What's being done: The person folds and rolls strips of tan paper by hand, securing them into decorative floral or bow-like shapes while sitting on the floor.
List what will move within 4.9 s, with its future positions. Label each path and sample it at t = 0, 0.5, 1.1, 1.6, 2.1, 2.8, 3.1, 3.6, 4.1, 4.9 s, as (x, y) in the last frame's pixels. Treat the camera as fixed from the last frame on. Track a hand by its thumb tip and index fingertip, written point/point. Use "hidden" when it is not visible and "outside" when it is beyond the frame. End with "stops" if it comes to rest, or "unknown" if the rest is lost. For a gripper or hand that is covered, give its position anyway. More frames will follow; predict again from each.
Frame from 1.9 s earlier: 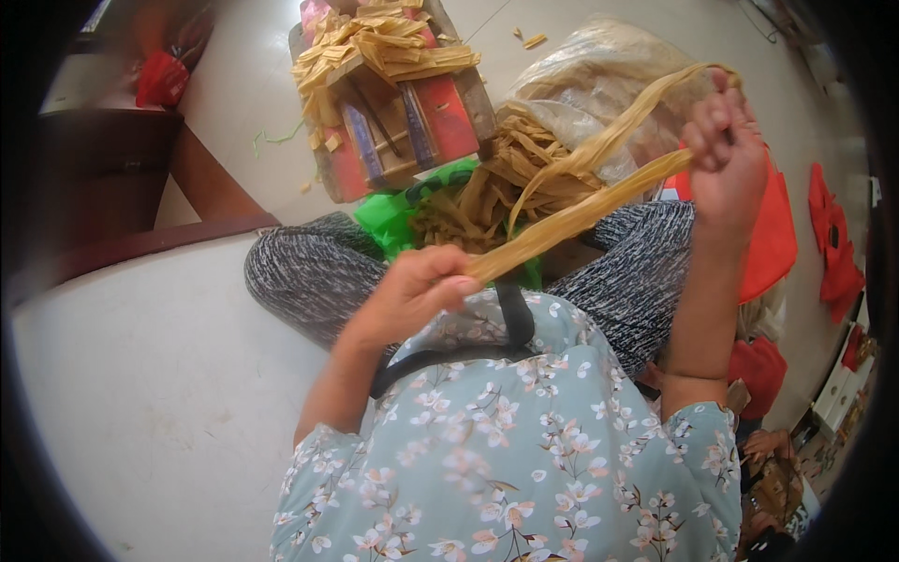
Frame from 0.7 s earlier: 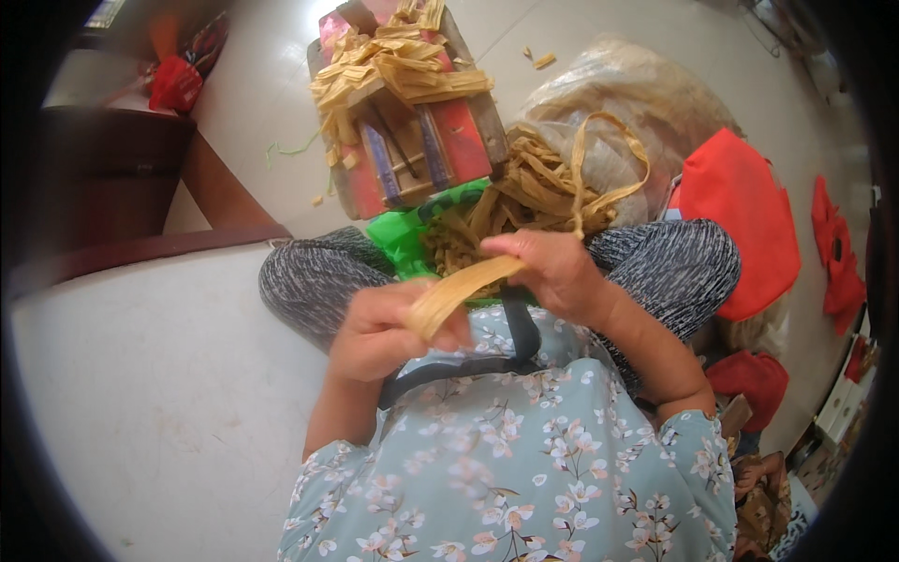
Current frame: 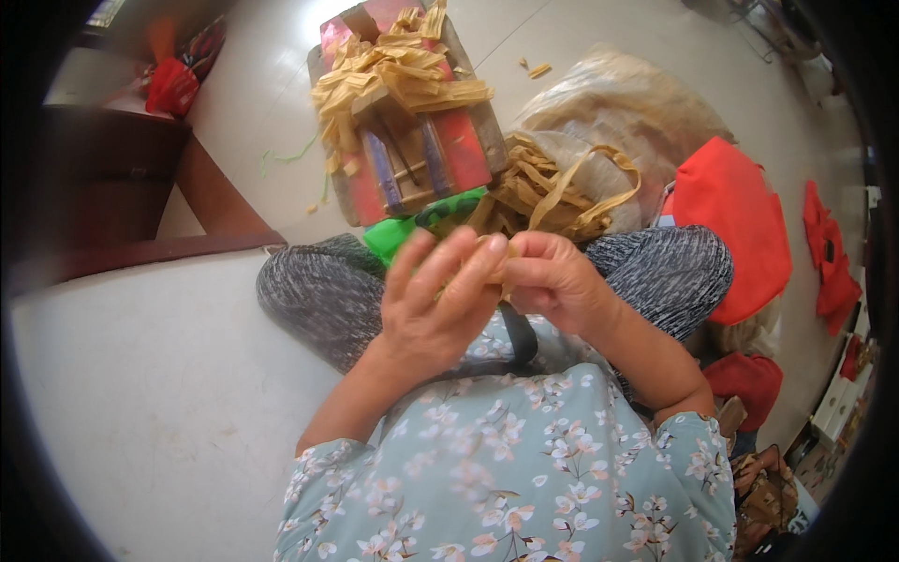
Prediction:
long tan strip: (508, 267) (498, 251) (486, 257) (566, 260) (502, 267) (439, 182) (414, 125) (461, 229) (428, 234) (486, 239)
left hand: (487, 293)/(487, 285) (477, 279)/(480, 268) (431, 248)/(438, 255) (462, 307)/(464, 295) (404, 238)/(423, 242) (393, 206)/(393, 193) (368, 150)/(366, 142) (388, 229)/(384, 217) (360, 276)/(416, 262) (463, 266)/(466, 259)
right hand: (507, 268)/(503, 278) (502, 258)/(492, 227) (521, 268)/(507, 241) (505, 307)/(513, 300) (538, 278)/(533, 269) (482, 180)/(478, 173) (458, 119)/(454, 114) (495, 212)/(475, 203) (492, 212)/(473, 196) (493, 245)/(477, 246)

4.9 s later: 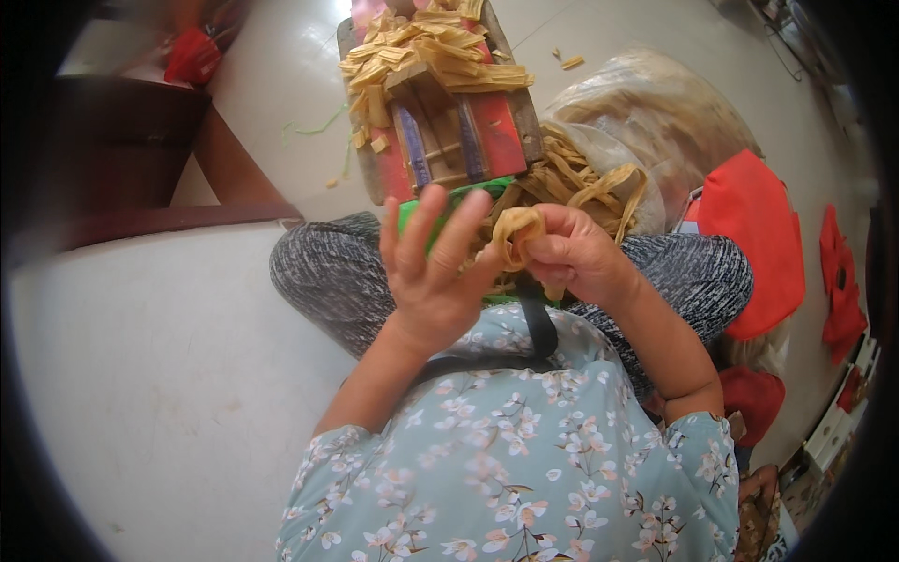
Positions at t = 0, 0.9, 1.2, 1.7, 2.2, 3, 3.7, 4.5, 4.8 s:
long tan strip: (518, 230) (510, 240) (501, 244) (498, 246) (499, 259) (494, 274) (496, 268) (504, 253) (452, 135)
left hand: (492, 257)/(496, 250) (499, 261)/(495, 249) (459, 242)/(462, 243) (427, 223)/(437, 227) (488, 257)/(482, 240) (475, 266)/(477, 247) (470, 275)/(468, 251) (468, 260)/(472, 245) (403, 160)/(402, 144)
right hand: (526, 237)/(508, 236) (516, 241)/(498, 216) (537, 240)/(521, 208) (539, 268)/(540, 259) (534, 280)/(525, 266) (519, 304)/(518, 294) (526, 288)/(526, 278) (531, 254)/(535, 250) (497, 134)/(504, 133)

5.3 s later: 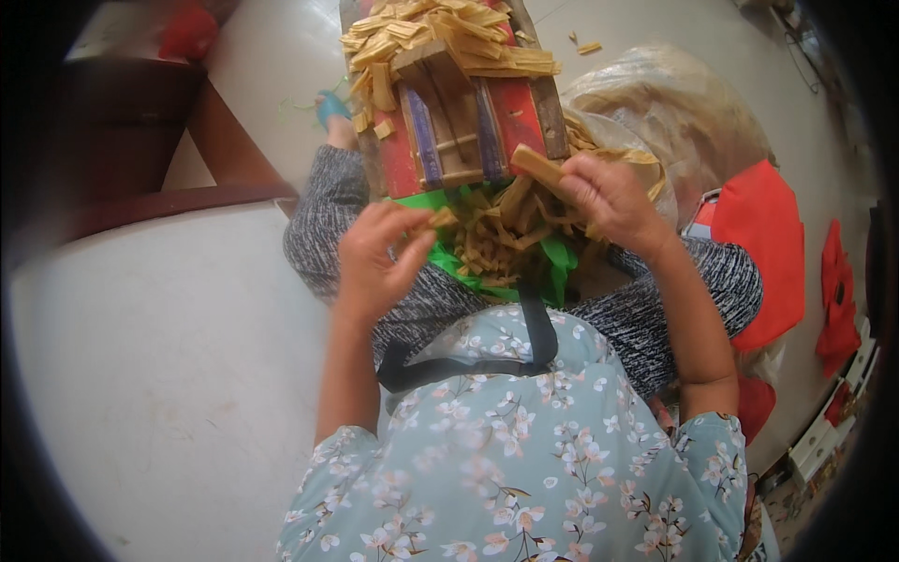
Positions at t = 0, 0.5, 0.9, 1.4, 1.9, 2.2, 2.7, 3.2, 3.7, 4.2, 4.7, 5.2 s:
long tan strip: (541, 169) (501, 266) (465, 238) (536, 262) (526, 253) (523, 249) (503, 250) (516, 289) (491, 209) (460, 92) (512, 211) (480, 235)
left hand: (420, 228)/(422, 210) (495, 260)/(500, 281) (470, 323)/(479, 296) (525, 298)/(533, 296) (489, 258)/(497, 247) (512, 274)/(509, 257) (454, 235)/(455, 234) (492, 292)/(495, 281) (460, 216)/(464, 192) (409, 114)/(405, 105) (440, 226)/(437, 209) (391, 252)/(426, 270)
right hand: (567, 180)/(563, 181) (531, 249)/(517, 235) (524, 272)/(522, 269) (540, 277)/(539, 286) (541, 265)/(528, 249) (535, 255)/(515, 225) (540, 263)/(531, 237) (541, 297)/(544, 291) (519, 218)/(532, 219) (497, 78)/(519, 88) (538, 197)/(545, 204) (524, 242)/(537, 222)

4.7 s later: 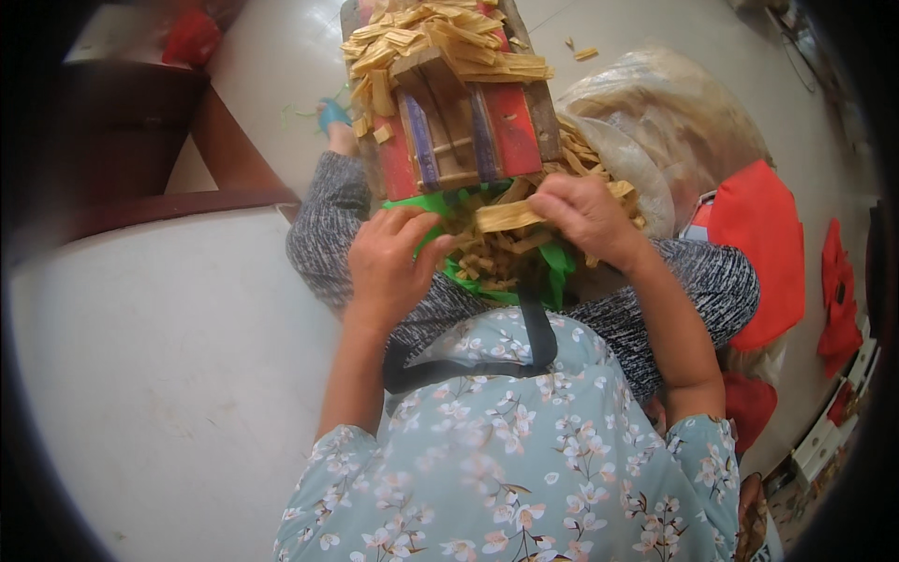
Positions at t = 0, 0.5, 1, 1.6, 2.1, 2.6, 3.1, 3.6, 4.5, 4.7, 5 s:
long tan strip: (508, 215) (476, 237) (510, 265) (520, 282) (519, 256) (496, 253) (507, 270) (499, 241) (481, 235) (481, 239) (449, 227)
left hand: (438, 231)/(435, 214) (390, 254)/(423, 272) (504, 294)/(510, 286) (497, 270)/(496, 264) (509, 276)/(500, 263) (449, 235)/(447, 243) (471, 261)/(470, 234) (443, 257)/(451, 247) (427, 220)/(435, 214) (457, 248)/(470, 272) (442, 292)/(458, 282)
right hand: (534, 201)/(541, 208) (519, 244)/(532, 225) (518, 271)/(527, 296) (538, 286)/(526, 277) (522, 264)/(501, 231) (531, 269)/(522, 246) (545, 279)/(537, 269) (554, 242)/(548, 235) (525, 218)/(509, 199) (508, 223)/(490, 206) (518, 253)/(506, 248)

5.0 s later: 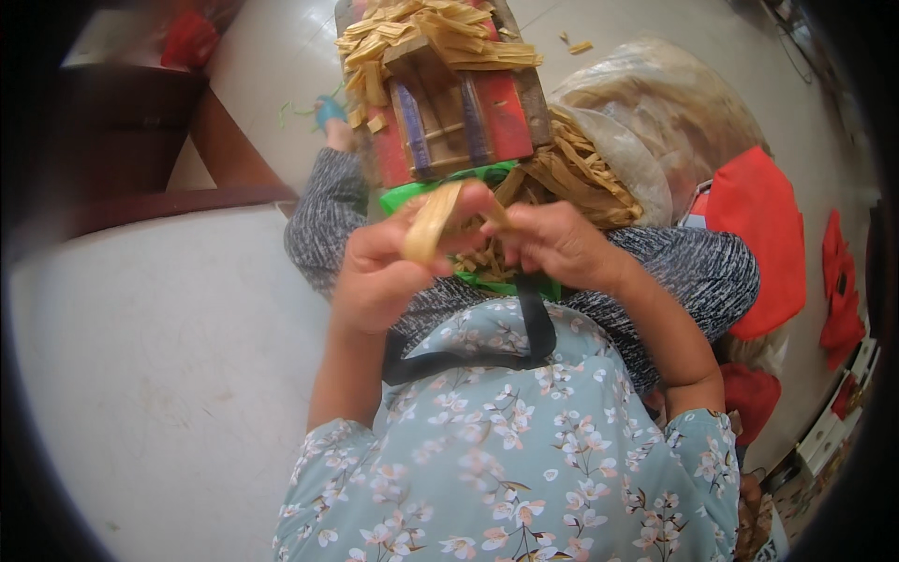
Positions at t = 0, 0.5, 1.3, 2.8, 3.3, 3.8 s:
long tan strip: (441, 211) (506, 224) (516, 224) (499, 232) (497, 86) (478, 231)
left hand: (433, 272)/(450, 263) (507, 270)/(505, 260) (500, 261)/(510, 249) (459, 241)/(464, 229) (390, 130)/(386, 122) (458, 221)/(468, 230)
right hand: (512, 238)/(500, 233) (518, 236)/(517, 256) (526, 228)/(518, 216) (537, 237)/(539, 231) (530, 101)/(525, 96) (515, 223)/(507, 214)

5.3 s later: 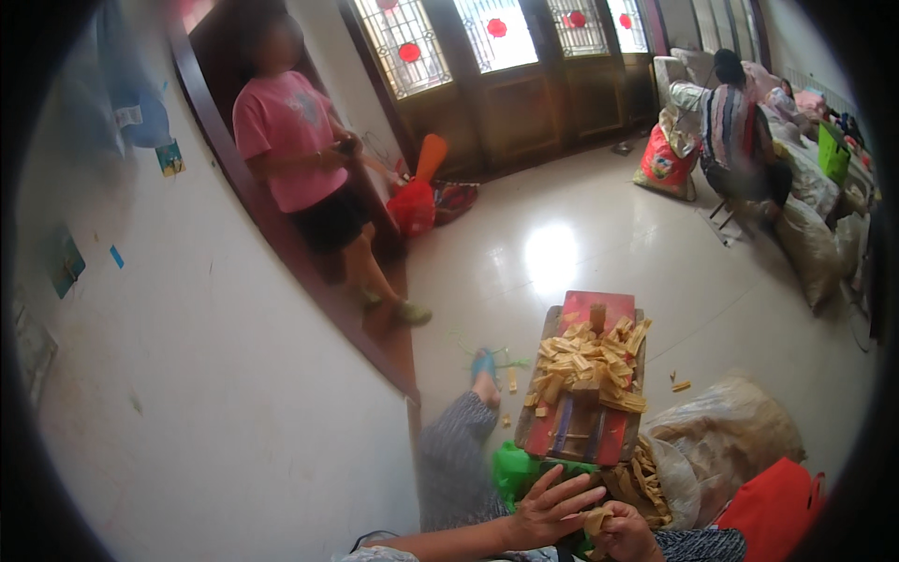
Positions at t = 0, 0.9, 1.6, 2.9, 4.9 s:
long tan strip: (597, 521) (570, 514) (586, 508) (577, 490) (573, 516)
left hand: (583, 514)/(598, 507) (568, 526)/(567, 517) (543, 489)/(539, 498) (549, 489)/(556, 481) (556, 494)/(555, 498)
right hand: (605, 525)/(601, 524) (571, 511)/(568, 489) (609, 524)/(612, 494) (601, 492)/(606, 493) (593, 525)/(593, 516)

